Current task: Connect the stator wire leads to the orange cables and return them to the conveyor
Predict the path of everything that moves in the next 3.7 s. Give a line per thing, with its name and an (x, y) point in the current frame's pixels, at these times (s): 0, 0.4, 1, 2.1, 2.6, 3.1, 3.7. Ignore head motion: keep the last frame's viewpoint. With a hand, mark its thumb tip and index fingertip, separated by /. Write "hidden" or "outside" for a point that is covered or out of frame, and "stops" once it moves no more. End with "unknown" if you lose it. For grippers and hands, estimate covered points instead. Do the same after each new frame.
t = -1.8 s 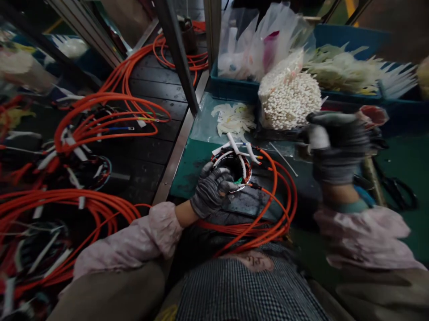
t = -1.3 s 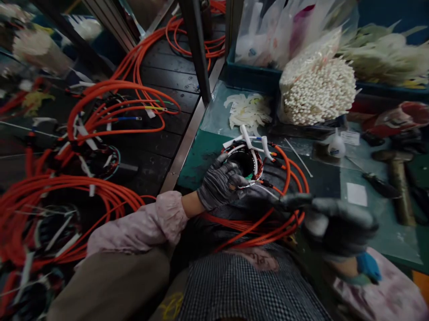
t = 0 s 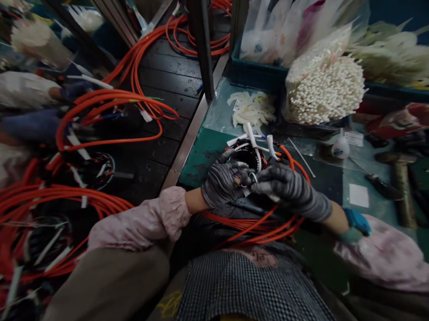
stator with orange cables: (246, 160) (247, 160) (244, 162) (236, 162) stops
white zip tie: (254, 178) (258, 176) (264, 173) (261, 147) (263, 146) stops
white zip tie: hidden hidden hidden hidden hidden (246, 197) (238, 173)
left hand: (254, 187)/(247, 180) (254, 185)/(249, 177) (230, 176)/(232, 175) (233, 183)/(233, 175) (239, 183)/(232, 177) (237, 186)/(232, 175) (235, 185)/(233, 178)
right hand: (256, 188)/(251, 185) (248, 180)/(243, 184) (246, 154)/(236, 145) unknown

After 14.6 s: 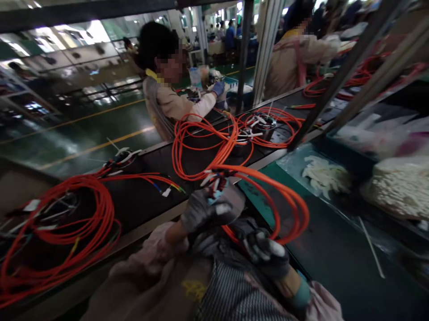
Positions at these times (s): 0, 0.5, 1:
stator with orange cables: (221, 194) (300, 206) (306, 211)
left hand: (228, 204)/(220, 194) (302, 232)/(302, 212) (309, 219)/(306, 209)

